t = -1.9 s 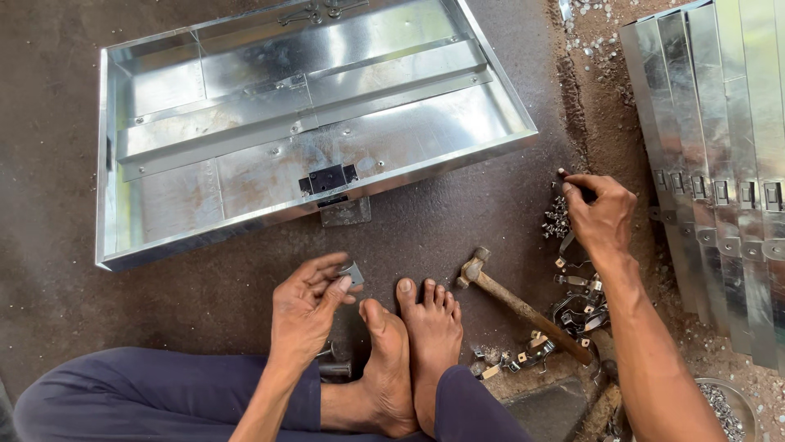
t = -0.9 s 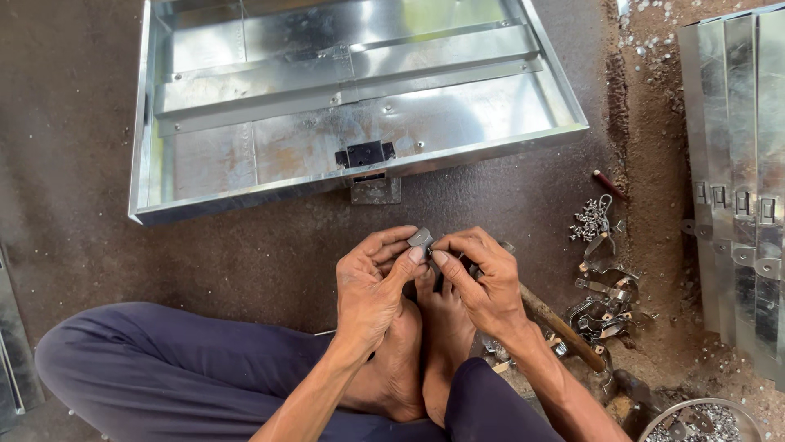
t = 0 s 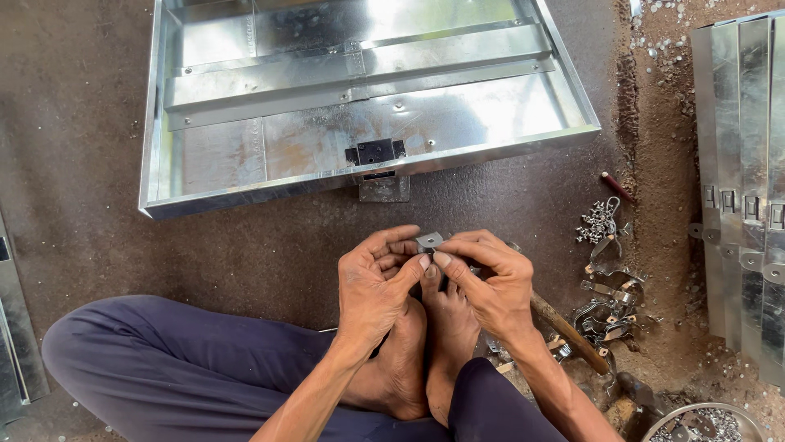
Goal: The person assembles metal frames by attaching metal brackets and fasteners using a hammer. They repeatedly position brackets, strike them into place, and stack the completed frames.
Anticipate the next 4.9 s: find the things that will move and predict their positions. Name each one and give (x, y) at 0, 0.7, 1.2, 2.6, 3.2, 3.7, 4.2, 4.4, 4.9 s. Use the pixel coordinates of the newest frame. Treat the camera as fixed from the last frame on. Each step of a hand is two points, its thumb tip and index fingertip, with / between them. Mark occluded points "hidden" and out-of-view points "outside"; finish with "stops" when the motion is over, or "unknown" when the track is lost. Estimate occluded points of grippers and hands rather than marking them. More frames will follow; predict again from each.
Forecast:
galvanized metal frame with black lock plate: (362, 81) (362, 81) (362, 81) (360, 74) (312, 75) (308, 93) (308, 83) (304, 86) (309, 93)
small metal bracket with a hole: (429, 242) (369, 203) (387, 199) (387, 187) hidden hidden hidden hidden hidden
rectangular iron anvil block: (384, 189) (384, 189) (411, 186) hidden hidden hidden hidden hidden hidden
left hand: (426, 259)/(419, 229) (366, 202)/(360, 188) (372, 209)/(374, 189) (358, 178)/(358, 166) (304, 215)/(306, 204) (301, 217)/(313, 214) (307, 212)/(316, 205) (300, 217)/(306, 208) (305, 222)/(314, 221)
right hand: (444, 261)/(443, 247) (373, 208)/(414, 166) (386, 214)/(409, 165) (435, 184)/(435, 172) (538, 143)/(538, 121) (528, 148)/(532, 128) (525, 136)/(529, 118) (524, 140)/(529, 121) (526, 141)/(532, 123)

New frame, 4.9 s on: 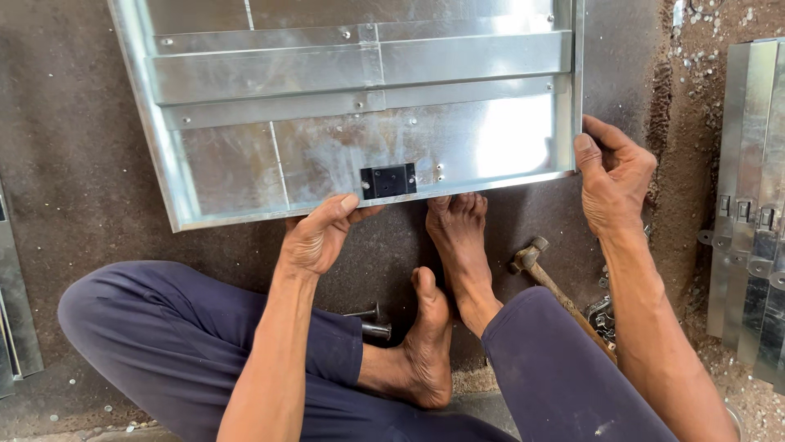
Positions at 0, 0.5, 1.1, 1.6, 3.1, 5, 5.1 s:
wooden-handled hammer: (559, 298) (559, 298) (559, 298) (558, 293) (703, 337) (520, 232) (520, 232)
left hand: (350, 200)/(358, 200) (352, 201)/(365, 198) (353, 201)/(364, 195) (356, 192)/(368, 187) (350, 188)/(345, 167) (475, 354)/(512, 283) (415, 281)/(428, 232)
right hand: (574, 137)/(579, 121) (576, 134)/(583, 118) (573, 137)/(578, 121) (560, 298)/(587, 270) (531, 255)/(527, 260) unknown

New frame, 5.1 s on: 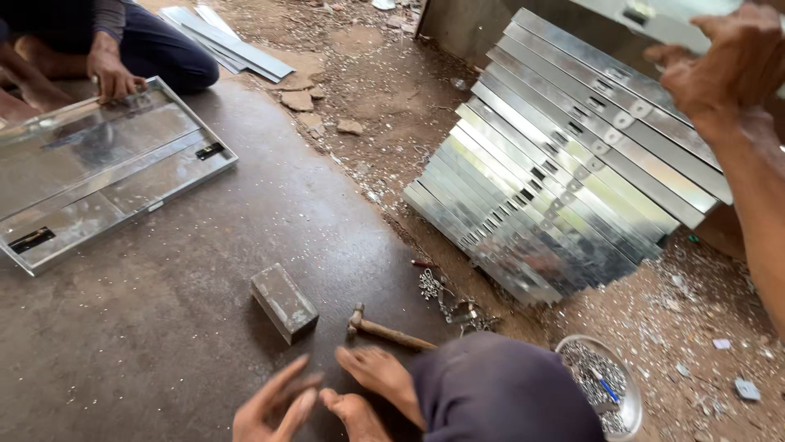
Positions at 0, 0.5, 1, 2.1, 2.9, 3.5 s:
galvanized metal frame with two black hinges: hidden outside outside (212, 289) (227, 312) (259, 339)
left hand: (311, 394)/(303, 361) outside outside (267, 302)/(246, 300) (194, 424)/(186, 416) (419, 315)/(416, 305)
right hand: (647, 48)/(663, 31) (308, 415)/(308, 400) (307, 379)/(308, 365) (332, 319)/(327, 283) (375, 305)/(381, 309) (456, 313)/(460, 302)

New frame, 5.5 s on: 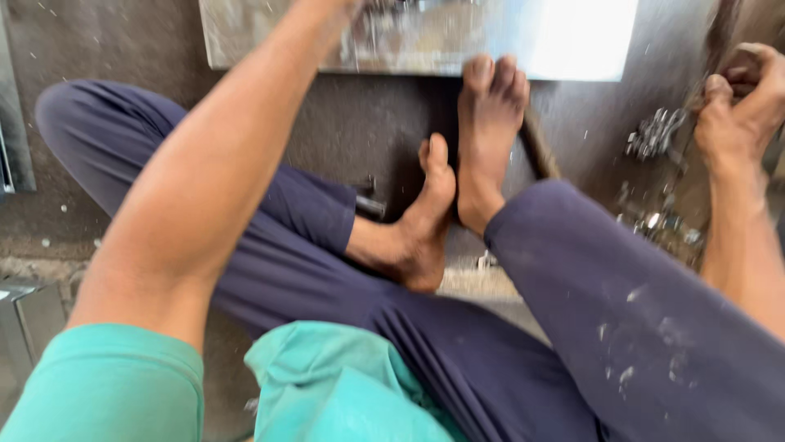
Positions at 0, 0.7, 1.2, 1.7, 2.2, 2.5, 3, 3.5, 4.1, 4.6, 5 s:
wooden-handled hammer: (537, 150) (537, 150) (537, 150) (537, 150) (537, 150) (537, 150) (537, 150) (536, 148) (472, 62) (497, 37) (522, 23)
galvanized metal frame with two black hinges: (417, 25) (417, 25) (417, 25) (417, 25) (417, 25) (417, 25) outside outside stops
short dark red pencil: hidden outside outside (423, 1) (565, 92) (558, 126) (624, 80) (700, 27) stops
curved metal handle: hidden outside (456, 1) (409, 5) (399, 96) (393, 152) stops
flat-headed steel punch: (363, 191) (363, 191) (363, 191) (363, 191) (363, 191) (363, 191) (364, 190) (366, 189) (376, 206) outside outside
left hand: (441, 17)/(435, 11) outside outside outside (427, 11)/(427, 5) (341, 81)/(354, 97) (309, 47)/(322, 51) (355, 195)/(364, 186) (365, 207)/(372, 187) outside outside
right hand: (715, 68)/(731, 44) outside outside outside (526, 79)/(538, 77) (612, 84)/(599, 88) (626, 58)/(612, 64) (463, 100)/(462, 88) (511, 129)/(518, 138) (532, 120)/(534, 153) (549, 122)/(547, 144)

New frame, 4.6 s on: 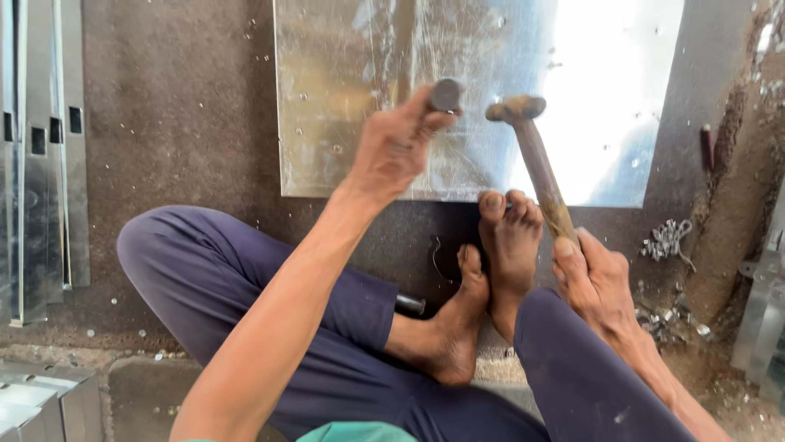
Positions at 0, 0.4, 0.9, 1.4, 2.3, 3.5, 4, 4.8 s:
wooden-handled hammer: (540, 172) (571, 179) (636, 179) (739, 232) (600, 306) (610, 324) stops
curved metal handle: (435, 259) (435, 259) (435, 259) (435, 259) hidden (557, 277) (533, 183) (502, 119)
flat-headed steel punch: (444, 98) (456, 109) (484, 75) (533, 113) (438, 272) (386, 277) stops
left hand: (444, 122)/(446, 99) (449, 125)/(449, 97) (486, 101)/(496, 82) (509, 131)/(516, 116) (428, 280)/(443, 267) (536, 303)/(527, 285) (510, 217)/(504, 206) (480, 136)/(486, 122)
right hand: (570, 243)/(569, 268) (596, 266)/(589, 274) (638, 267)/(618, 280) (477, 209)/(490, 222) (504, 225)/(507, 204) (555, 259)/(559, 250) (545, 177)/(547, 163) (523, 125)/(521, 89)

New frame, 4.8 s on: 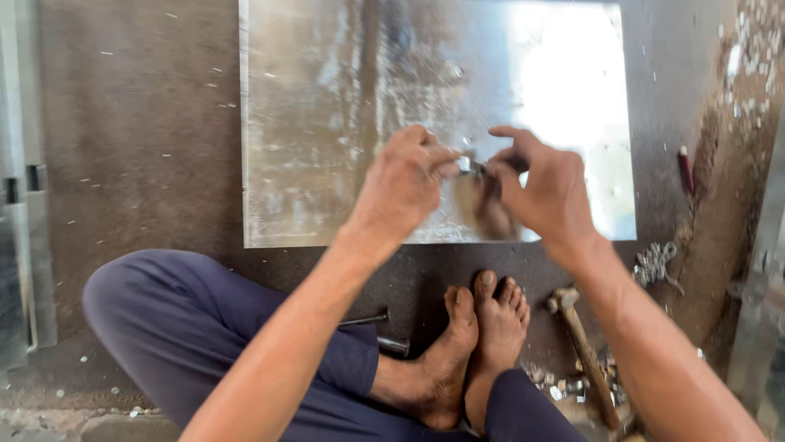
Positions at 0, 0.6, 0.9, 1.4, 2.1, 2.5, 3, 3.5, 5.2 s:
wooden-handled hammer: (586, 356) (586, 356) (586, 356) (586, 356) (600, 338) (608, 327) (539, 221) (601, 291) (625, 325)
galvanized metal frame with two black hinges: (435, 120) (537, 10) outside outside (521, 122) (527, 116) (523, 117) (522, 129) hidden
rectangular iron anvil block: hidden hidden (468, 193) (476, 139) hidden hidden hidden hidden (508, 147)
left hand: (453, 177)/(458, 162) (500, 305)/(484, 191) (453, 217)/(448, 142) (508, 161)/(447, 122) (448, 234)/(512, 201) (449, 222)/(510, 191) (451, 226)/(512, 199) (448, 239)/(506, 209) unknown
right hand: (495, 163)/(491, 127) (573, 157)/(597, 139) (736, 71)/(766, 71) (633, 123)/(605, 90) (536, 298)/(577, 273) (593, 361)/(595, 334) (560, 285)/(549, 288) (571, 313)/(567, 318) (636, 7)/outside

